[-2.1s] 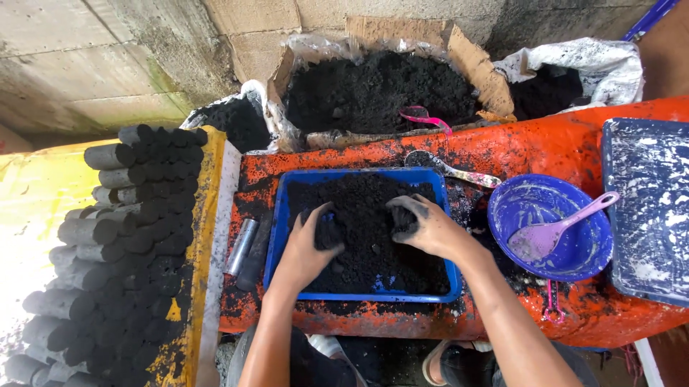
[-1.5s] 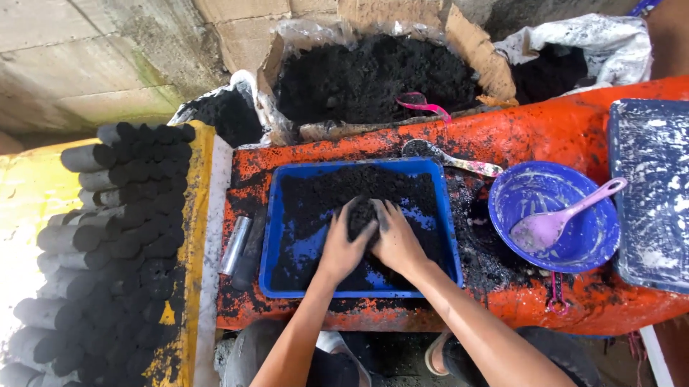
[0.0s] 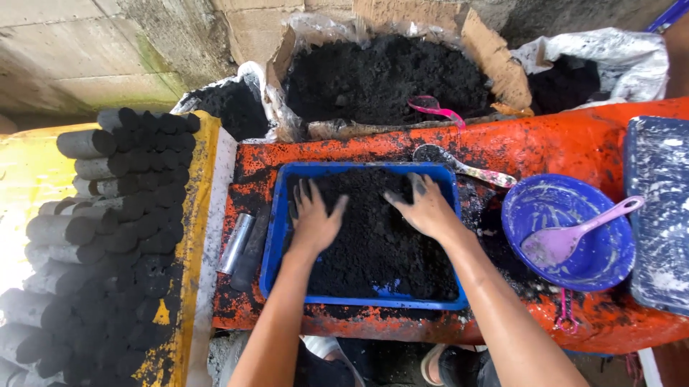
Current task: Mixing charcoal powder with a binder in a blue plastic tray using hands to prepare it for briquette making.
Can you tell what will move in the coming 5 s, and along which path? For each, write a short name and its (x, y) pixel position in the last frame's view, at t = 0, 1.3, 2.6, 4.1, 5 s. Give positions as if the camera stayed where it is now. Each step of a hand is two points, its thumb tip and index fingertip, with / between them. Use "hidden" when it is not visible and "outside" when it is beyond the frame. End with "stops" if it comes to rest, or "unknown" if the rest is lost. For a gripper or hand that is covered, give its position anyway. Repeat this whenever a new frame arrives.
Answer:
black charcoal powder mixture: (368, 231) (361, 217) (371, 221) (371, 222) (369, 230)
left hand: (350, 195)/(315, 183) (358, 179)/(347, 173) (379, 189)/(365, 180) (396, 231)/(354, 194) (335, 227)/(344, 197)
right hand: (389, 204)/(410, 180) (357, 186)/(366, 175) (371, 220)/(370, 191) (369, 271)/(382, 195) (399, 234)/(390, 203)

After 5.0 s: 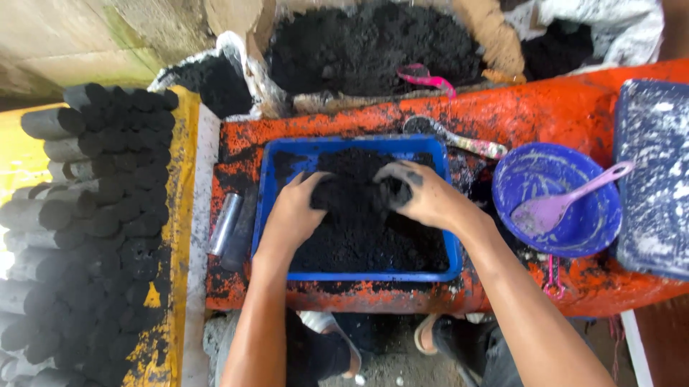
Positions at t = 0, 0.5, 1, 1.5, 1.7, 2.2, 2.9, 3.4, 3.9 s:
left hand: (323, 205)/(330, 174) (395, 211)/(354, 174) (344, 192)/(338, 174) (384, 232)/(342, 181) (389, 205)/(358, 162) (363, 186)/(347, 158) (356, 227)/(347, 185) (347, 230)/(347, 170) (378, 190)/(346, 166)
right hand: (387, 210)/(377, 178) (353, 226)/(365, 171) (377, 209)/(371, 176) (353, 247)/(378, 180) (353, 224)/(368, 172) (374, 209)/(373, 177) (401, 226)/(396, 193) (380, 207)/(366, 164) (347, 239)/(364, 169)

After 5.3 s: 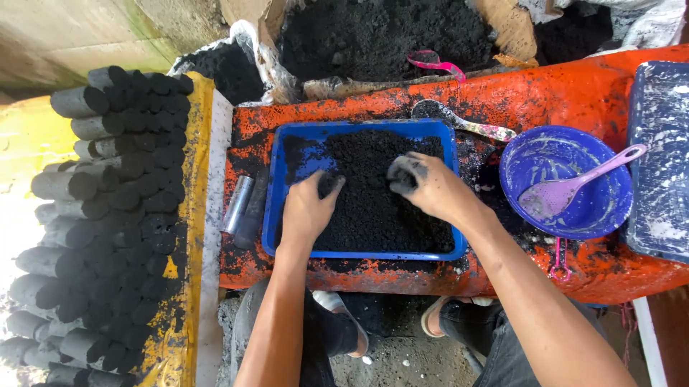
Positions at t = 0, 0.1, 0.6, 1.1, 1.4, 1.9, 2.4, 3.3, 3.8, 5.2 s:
black charcoal powder mixture: (369, 191) (367, 190) (368, 181) (366, 180) (366, 184) (368, 187) (363, 178) (363, 185) (369, 190) (364, 184)
left hand: (340, 180)/(332, 185) (342, 188)/(331, 165) (380, 191)/(338, 164) (364, 162)/(352, 149) (350, 175)/(338, 150) (338, 180)/(334, 157) (385, 177)/(353, 150) (349, 171)/(339, 156) (366, 173)/(356, 168) (340, 199)/(335, 172)
right hand: (388, 190)/(391, 178) (382, 185)/(388, 176) (368, 237)/(378, 158) (371, 174)/(372, 155) (382, 181)/(378, 151) (397, 179)/(390, 157) (365, 200)/(367, 158) (381, 165)/(379, 145) (384, 172)/(378, 165) (387, 210)/(386, 183)

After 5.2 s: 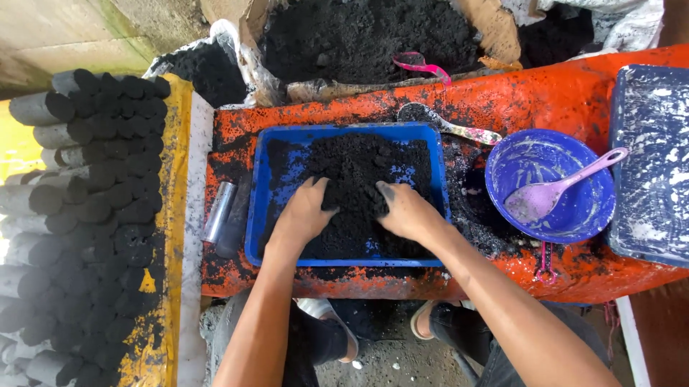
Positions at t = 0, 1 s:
left hand: (330, 209)/(325, 181) (355, 212)/(344, 165)
right hand: (378, 221)/(376, 192) (352, 214)/(355, 165)

